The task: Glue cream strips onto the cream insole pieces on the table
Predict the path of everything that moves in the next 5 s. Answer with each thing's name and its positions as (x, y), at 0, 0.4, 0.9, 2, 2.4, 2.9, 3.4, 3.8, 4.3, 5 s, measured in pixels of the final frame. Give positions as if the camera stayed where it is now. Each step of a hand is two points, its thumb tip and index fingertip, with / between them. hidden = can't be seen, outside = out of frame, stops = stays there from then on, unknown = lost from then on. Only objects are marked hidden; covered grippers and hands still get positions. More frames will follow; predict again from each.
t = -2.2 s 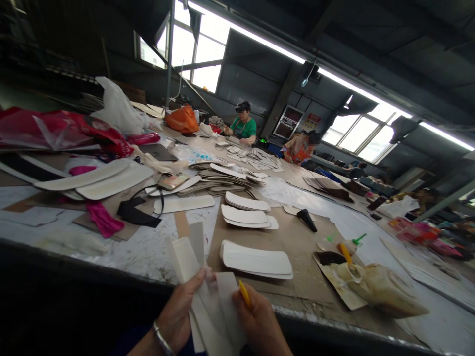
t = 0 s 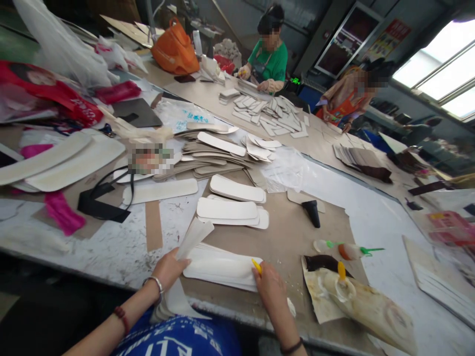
yellow-handled glue brush: (258, 268) (259, 266) (279, 271) (267, 280) (271, 281) (280, 251) (273, 248) (240, 269) (219, 271) (256, 282)
bundle of cream strips: (186, 249) (184, 250) (186, 250) (168, 252) (171, 248) (179, 230) (185, 242) stops
cream strip: (221, 265) (222, 266) (225, 266) (214, 271) (217, 271) (237, 243) hidden hidden hidden hidden
cream insole piece: (223, 266) (223, 266) (223, 266) (214, 271) (217, 271) (237, 242) (230, 239) stops
left hand: (188, 259)/(188, 256) (188, 259)/(188, 256) (189, 260)/(188, 256) (181, 264)/(173, 270) (184, 263)/(180, 263) (193, 238)/(187, 240) (191, 253)/(187, 252) (189, 258)/(185, 258) stops
right hand: (257, 269)/(258, 271) (257, 267)/(258, 269) (276, 270)/(274, 274) (253, 274)/(253, 281) (258, 273)/(259, 283) (269, 246)/(271, 255) (268, 245)/(269, 255) (244, 258)/(233, 266) (211, 264)/(211, 268) (250, 274)/(250, 275)

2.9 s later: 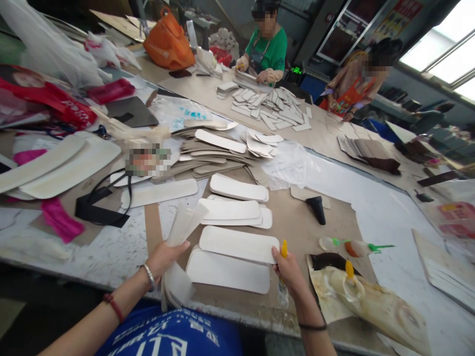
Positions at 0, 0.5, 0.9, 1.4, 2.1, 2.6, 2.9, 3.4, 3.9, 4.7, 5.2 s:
yellow-handled glue brush: (284, 252) (277, 249) (242, 276) (222, 277) (260, 287) (280, 296) (254, 288) (194, 288) (223, 269) (227, 268) (261, 271)
bundle of cream strips: (179, 234) (186, 246) (184, 248) (186, 248) (187, 248) (185, 248) (170, 239) (165, 248) (175, 255) (186, 249) (186, 249)
cream strip: hidden hidden hidden hidden hidden hidden hidden hidden (232, 306) (215, 274) (225, 270)
left hand: (193, 242)/(188, 243) (192, 256)/(188, 256) (190, 262)/(186, 262) (187, 265)/(187, 263) (188, 265)/(186, 265) (188, 263)/(183, 265) (183, 248)/(180, 254) (179, 250)/(179, 267) (191, 267)/(184, 267) (193, 267)/(188, 265) unknown
right hand: (272, 247)/(275, 257) (272, 246)/(273, 256) (247, 264)/(236, 271) (213, 270)/(213, 273) (253, 279)/(253, 279) (273, 290)/(273, 285) (244, 278)/(239, 282) (191, 290)/(192, 296) (219, 273)/(219, 283) (228, 271)/(227, 277) (264, 274)/(264, 277)

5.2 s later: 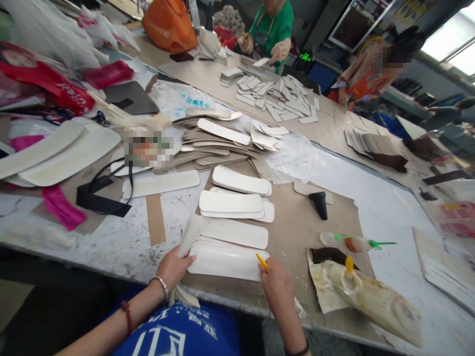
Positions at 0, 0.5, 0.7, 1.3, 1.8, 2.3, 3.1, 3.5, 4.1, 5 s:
yellow-handled glue brush: (263, 263) (262, 260) (268, 261) (282, 272) (280, 279) (284, 286) (283, 246) (279, 244) (279, 254) (269, 235)
bundle of cream strips: (188, 240) (188, 241) (188, 241) (183, 243) (167, 237) (166, 238) (182, 225) (182, 218) (179, 223) (201, 214)
cream strip: (226, 261) (225, 260) (227, 261) (228, 263) (221, 266) (221, 272) (237, 237) (230, 237) (230, 243) (233, 234)
cream insole piece: (228, 262) (228, 262) (228, 262) (228, 264) (220, 266) (221, 273) (237, 236) (231, 234) (230, 241) (234, 231)
right hand: (265, 266)/(265, 269) (262, 263)/(264, 266) (270, 263)/(271, 267) (269, 265)/(270, 271) (263, 272)/(262, 282) (267, 280)/(262, 289) (271, 242)/(277, 253) (266, 241)/(271, 252) (263, 251)/(270, 263) (263, 237)/(265, 242)

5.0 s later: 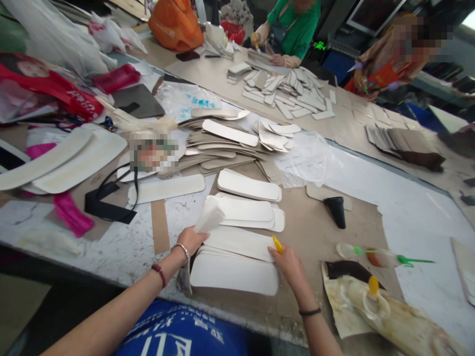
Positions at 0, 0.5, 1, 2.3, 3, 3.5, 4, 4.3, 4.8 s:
yellow-handled glue brush: (278, 245) (289, 265) (227, 285) (242, 304) (260, 291) (222, 275) (244, 263) (254, 286) (223, 264)
bundle of cream strips: (206, 222) (187, 231) (191, 250) (191, 252) (179, 259) (180, 271) (178, 274) (168, 266) (179, 254)
cream strip: hidden hidden hidden hidden hidden (203, 256) (212, 269) (237, 305) (228, 293)
left hand: (209, 232)/(205, 238) (198, 243)/(194, 247) (193, 271)/(191, 270) (194, 273)/(190, 275) (192, 269)/(186, 285) (197, 284)/(202, 280) (197, 287)/(200, 279) (187, 276)/(186, 276) (192, 274)/(191, 271)
right hand: (272, 248)/(274, 253) (288, 252)/(276, 255) (221, 279)/(219, 282) (239, 297)/(234, 295) (249, 282)/(243, 291) (203, 269)/(207, 279) (231, 253)/(232, 258) (235, 289)/(245, 298) (218, 268)/(220, 275)

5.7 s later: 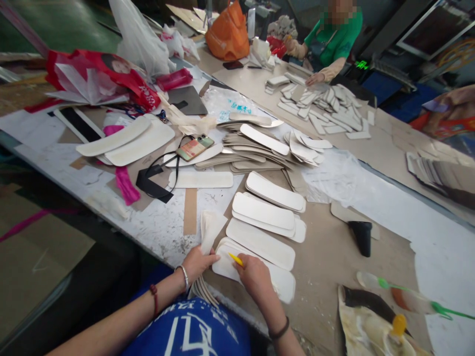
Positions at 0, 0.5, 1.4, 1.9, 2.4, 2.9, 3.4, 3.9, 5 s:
yellow-handled glue brush: (237, 260) (236, 261) (232, 260) (231, 260) (271, 280) (285, 279) (284, 274) (304, 286) (298, 292)
cream strip: (227, 261) (227, 263) (229, 265) (228, 264) (243, 269) (247, 270) (248, 270) (253, 272) (248, 271)
right hand: (236, 264)/(237, 266) (237, 264)/(236, 265) (241, 264)/(235, 265) (239, 263)/(235, 265) (271, 284)/(271, 285) (284, 281)/(285, 284) (283, 278)/(285, 282) (304, 286)/(301, 289) (293, 283)/(285, 282)

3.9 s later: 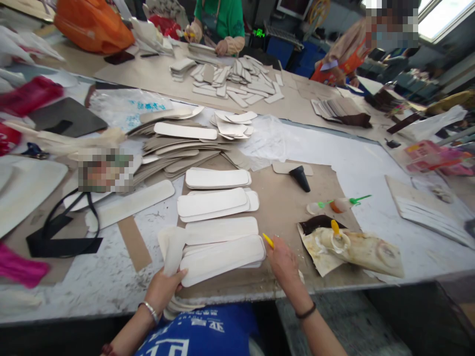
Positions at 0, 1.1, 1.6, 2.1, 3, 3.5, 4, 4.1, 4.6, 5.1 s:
yellow-handled glue brush: (269, 242) (265, 251) (266, 246) (262, 220) (261, 255) (214, 277) (201, 283) (208, 281) (262, 276) (221, 264)
bundle of cream strips: (172, 256) (152, 260) (153, 252) (167, 235) (167, 254) (160, 261) (163, 256) (165, 255) (161, 258) (137, 276)
cream strip: (222, 260) (215, 264) (216, 257) (221, 232) hidden hidden hidden hidden hidden hidden
cream insole piece: (223, 260) (215, 264) (216, 257) (222, 232) (218, 231) stops
left hand: (187, 270)/(183, 276) (172, 269)/(171, 269) (177, 259)/(176, 258) (181, 240)/(180, 245) (183, 266)/(181, 264) (173, 275)/(172, 271) (172, 275)/(174, 273) (172, 275)/(174, 274) (173, 274)/(170, 277) (155, 273)/(163, 281)
right hand: (269, 243)/(269, 246) (258, 247)/(255, 250) (253, 244)/(256, 251) (253, 222)/(258, 230) (254, 254)/(257, 262) (210, 270)/(205, 279) (195, 279)/(195, 282) (201, 276)/(201, 280) (253, 271)/(252, 269) (208, 259)/(210, 272)

